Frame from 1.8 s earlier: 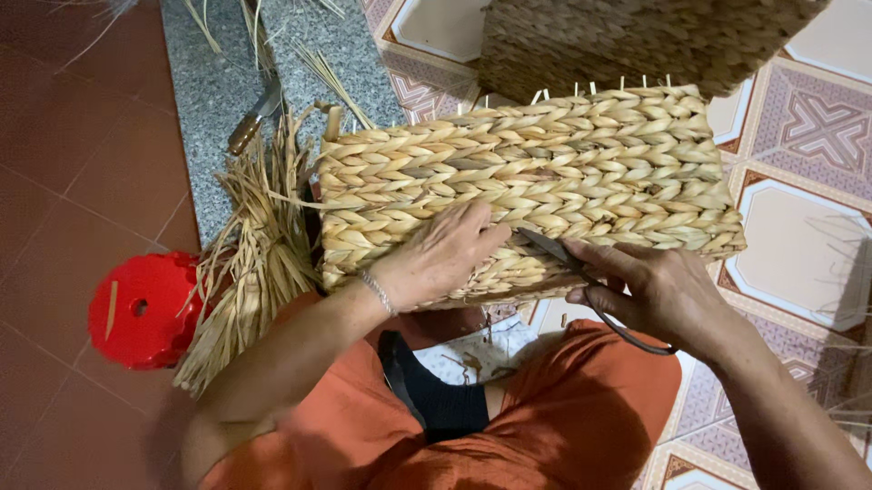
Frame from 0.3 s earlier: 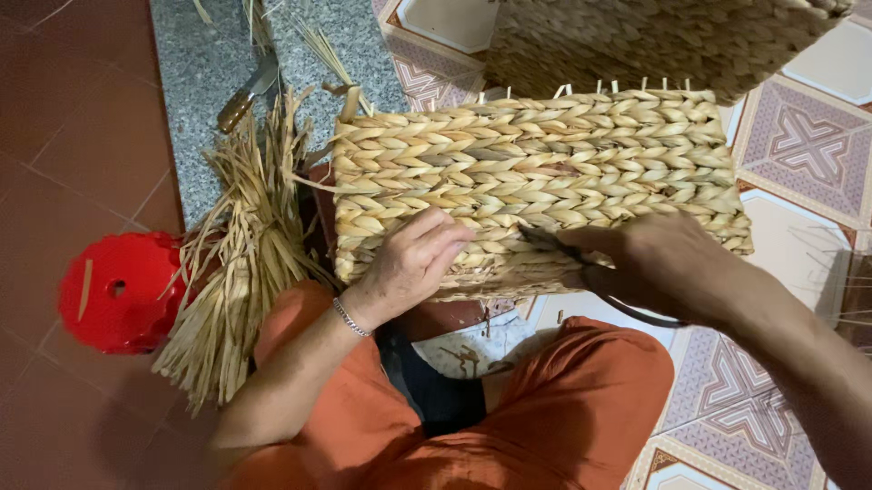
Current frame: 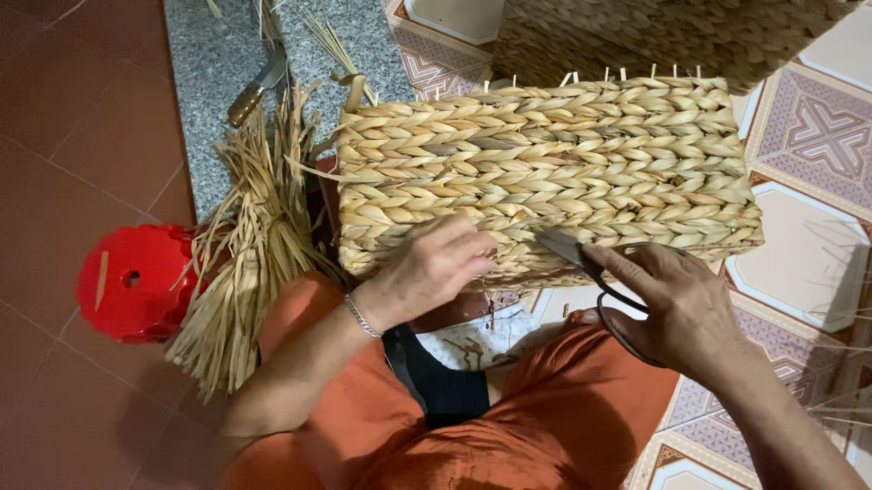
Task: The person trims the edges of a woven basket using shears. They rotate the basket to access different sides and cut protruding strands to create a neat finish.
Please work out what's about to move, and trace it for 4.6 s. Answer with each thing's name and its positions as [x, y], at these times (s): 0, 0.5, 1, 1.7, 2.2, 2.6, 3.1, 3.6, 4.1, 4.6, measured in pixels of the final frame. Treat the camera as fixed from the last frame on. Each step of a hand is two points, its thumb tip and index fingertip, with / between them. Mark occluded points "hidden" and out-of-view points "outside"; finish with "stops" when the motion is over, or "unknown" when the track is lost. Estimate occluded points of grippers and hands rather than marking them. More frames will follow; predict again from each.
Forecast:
black metal shears: [594, 267] [562, 269] [554, 270] [564, 269] [579, 270] [566, 269] [560, 273] [592, 274] [550, 277] [544, 274]
left hand: [491, 262]/[490, 245] [496, 247]/[492, 240] [490, 240]/[490, 236] [473, 237]/[477, 236] [493, 252]/[494, 245] [500, 240]/[496, 237] [500, 228]/[494, 230] [433, 254]/[433, 249] [458, 247]/[458, 240] [451, 241]/[451, 239]
right hand: [588, 310]/[585, 244] [561, 306]/[552, 252] [555, 297]/[549, 249] [559, 300]/[563, 249] [572, 311]/[573, 255] [565, 306]/[558, 254] [556, 307]/[552, 255] [584, 312]/[593, 255] [556, 314]/[547, 262] [549, 313]/[536, 260]

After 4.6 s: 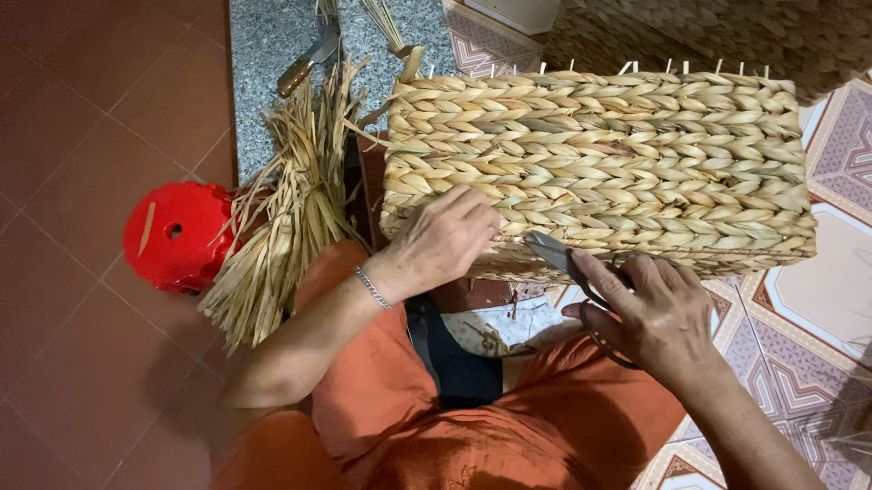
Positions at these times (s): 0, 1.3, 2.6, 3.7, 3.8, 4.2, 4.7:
black metal shears: [579, 269] [588, 234] [553, 192] [503, 178] [503, 177] [505, 182] [604, 185]
left hand: [488, 227]/[489, 225] [461, 208]/[464, 176] [416, 153]/[397, 127] [439, 138]/[423, 145] [440, 139]/[424, 146] [418, 129]/[416, 136] [476, 139]/[478, 137]
right hand: [579, 310]/[575, 254] [574, 278]/[585, 216] [545, 222]/[545, 159] [506, 198]/[491, 150] [501, 200]/[487, 146] [510, 198]/[501, 153] [607, 217]/[609, 156]

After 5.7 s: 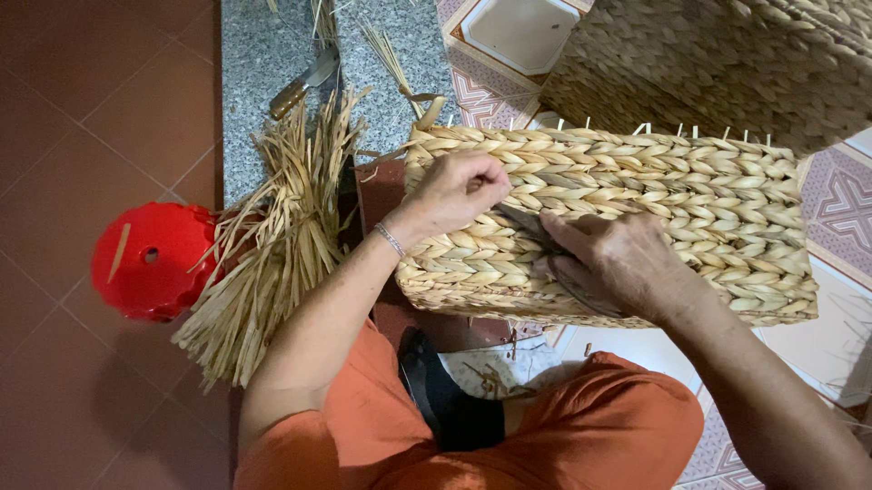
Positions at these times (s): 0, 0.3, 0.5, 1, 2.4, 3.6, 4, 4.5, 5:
woven rectangular basket with protruding stakes: [606, 223] [602, 224] [602, 224] [598, 227] [535, 207] [530, 262] [530, 260] [519, 235] [542, 208]
black metal shears: [552, 242] [585, 252] [689, 268] [845, 310] [641, 223] [685, 296] [682, 288] [687, 302] [675, 257]
left hand: [504, 188]/[499, 192] [410, 132]/[412, 139] [348, 144]/[341, 108] [419, 133]/[410, 143] [291, 168]/[308, 173] [387, 393]/[370, 350] [387, 391]/[370, 348] [386, 301]/[376, 279] [478, 111]/[435, 138]
right hand: [552, 263]/[546, 217] [589, 272]/[588, 225] [676, 278]/[694, 231] [821, 322]/[823, 312] [625, 216]/[647, 195] [699, 323]/[664, 273] [695, 293]/[654, 268] [660, 305]/[669, 256] [639, 264]/[673, 219]

